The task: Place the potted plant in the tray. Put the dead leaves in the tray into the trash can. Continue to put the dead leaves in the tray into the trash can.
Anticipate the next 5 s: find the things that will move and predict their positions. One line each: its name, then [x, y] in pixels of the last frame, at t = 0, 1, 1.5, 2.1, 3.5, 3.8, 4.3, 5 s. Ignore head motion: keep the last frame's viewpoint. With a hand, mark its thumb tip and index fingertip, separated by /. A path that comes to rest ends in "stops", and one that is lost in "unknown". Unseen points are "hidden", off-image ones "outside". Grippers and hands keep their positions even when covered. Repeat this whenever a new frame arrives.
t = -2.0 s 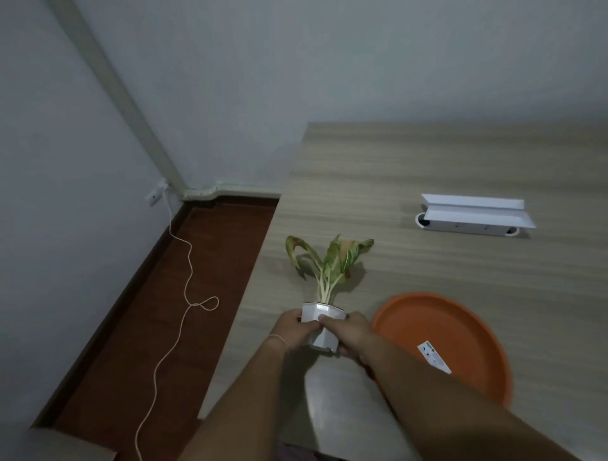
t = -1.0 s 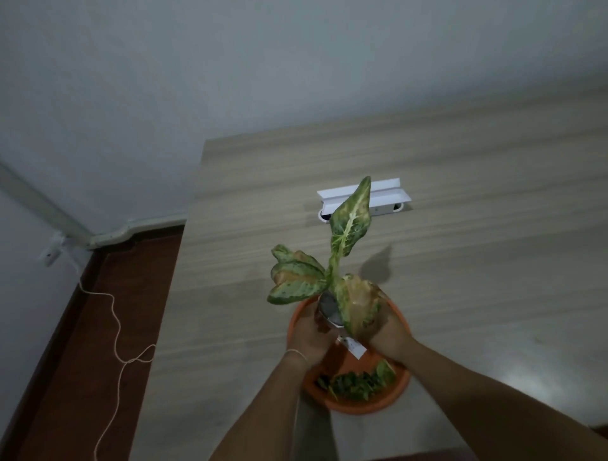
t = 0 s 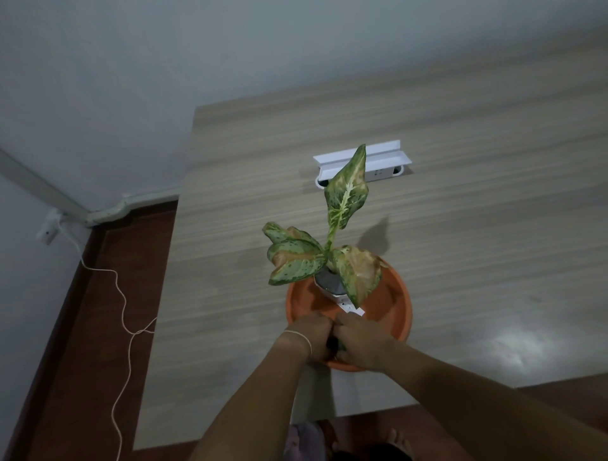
bunch of dead leaves: [333, 344] [336, 312] [279, 331] [256, 448] outside stops
bunch of dead leaves: hidden [363, 350] [363, 350] [363, 350] [363, 350] [363, 350] [360, 343] [360, 329]
left hand: [333, 349]/[329, 337] [315, 329]/[310, 328] [214, 400]/[216, 398] outside [232, 397]/[232, 390] [318, 349]/[316, 327] [343, 354]/[342, 340] [338, 344]/[342, 342]
right hand: [339, 348]/[337, 331] [349, 321]/[347, 324] [269, 352]/[261, 353] outside [268, 401]/[268, 400] [365, 335]/[367, 334] [363, 348]/[362, 330] [367, 331]/[361, 327]

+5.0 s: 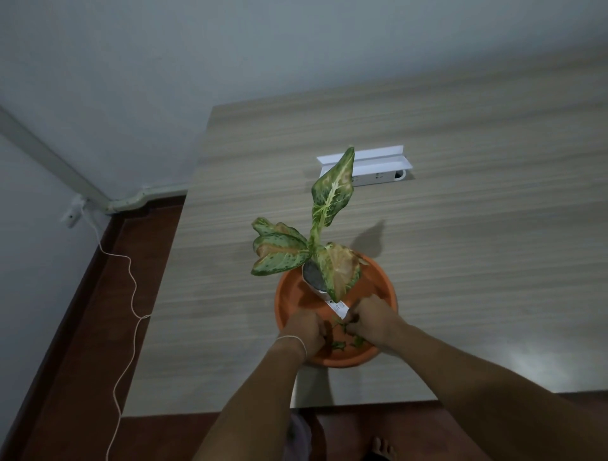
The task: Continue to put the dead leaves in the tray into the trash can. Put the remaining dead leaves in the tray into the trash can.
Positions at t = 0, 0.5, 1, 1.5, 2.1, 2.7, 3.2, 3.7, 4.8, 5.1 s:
bunch of dead leaves: [344, 324] [341, 338] [345, 320] [314, 314] [224, 401] [261, 427] [284, 441] stops
small bunch of dead leaves: hidden hidden [331, 345] [331, 345] [331, 345] [331, 345] [331, 345] [331, 345] [333, 331] [348, 310]
left hand: [321, 337]/[325, 335] [329, 342]/[329, 338] [321, 332]/[324, 333] [271, 341]/[273, 341] outside outside outside [313, 359]/[311, 351] [335, 337]/[331, 337] [327, 332]/[322, 334]
right hand: [350, 326]/[345, 323] [355, 337]/[347, 335] [353, 319]/[349, 317] [308, 331]/[305, 332] [172, 458]/[170, 459] outside [210, 414]/[212, 419] [353, 339]/[348, 317] [340, 330]/[341, 332] [350, 310]/[350, 312]

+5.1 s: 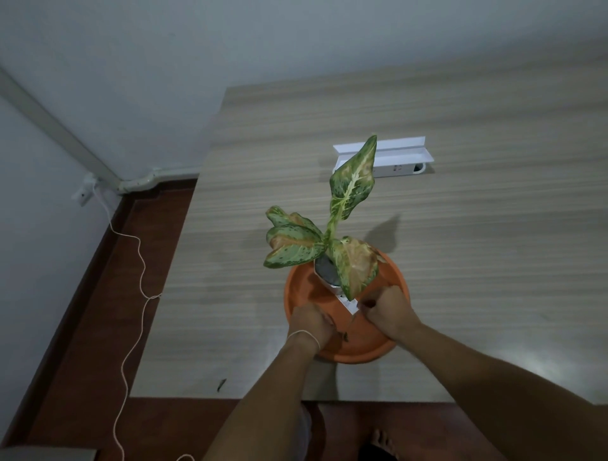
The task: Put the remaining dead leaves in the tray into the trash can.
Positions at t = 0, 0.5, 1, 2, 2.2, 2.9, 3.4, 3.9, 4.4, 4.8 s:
small bunch of dead leaves: [359, 306] [299, 333] [183, 458] outside hidden hidden hidden hidden hidden hidden
thin dead leaf stem: [346, 335] [346, 335] [346, 335] [346, 335] [346, 335] [346, 335] [346, 335] [346, 335] [334, 331] [324, 329]
left hand: [336, 326]/[331, 328] [294, 338]/[294, 337] outside outside outside [212, 386]/[213, 391] [219, 373]/[220, 376] [318, 332]/[316, 338] [347, 332]/[344, 338] [345, 336]/[342, 340]
right hand: [362, 305]/[361, 308] [332, 316]/[334, 330] [191, 439]/[193, 438] outside [199, 460]/[194, 457] [261, 376]/[253, 374] [360, 336]/[349, 336] [368, 332]/[362, 328] [349, 319]/[354, 314] [353, 318]/[356, 316]

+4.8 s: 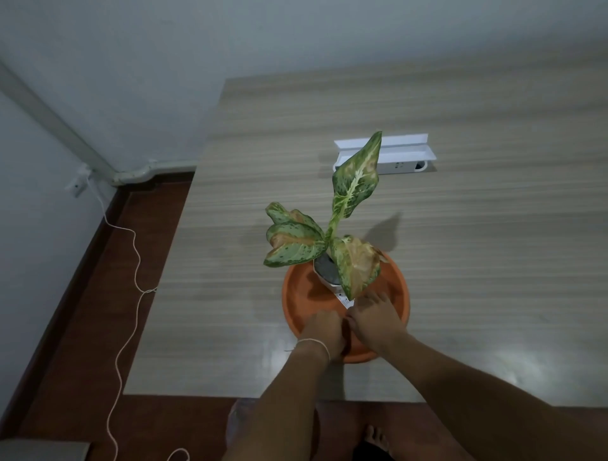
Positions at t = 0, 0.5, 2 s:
thin dead leaf stem: [322, 327] [309, 324] hidden
left hand: [343, 336]/[341, 339] [308, 322]/[303, 328] outside
right hand: [352, 317]/[354, 315] [364, 307]/[362, 310] [187, 450]/[184, 452]

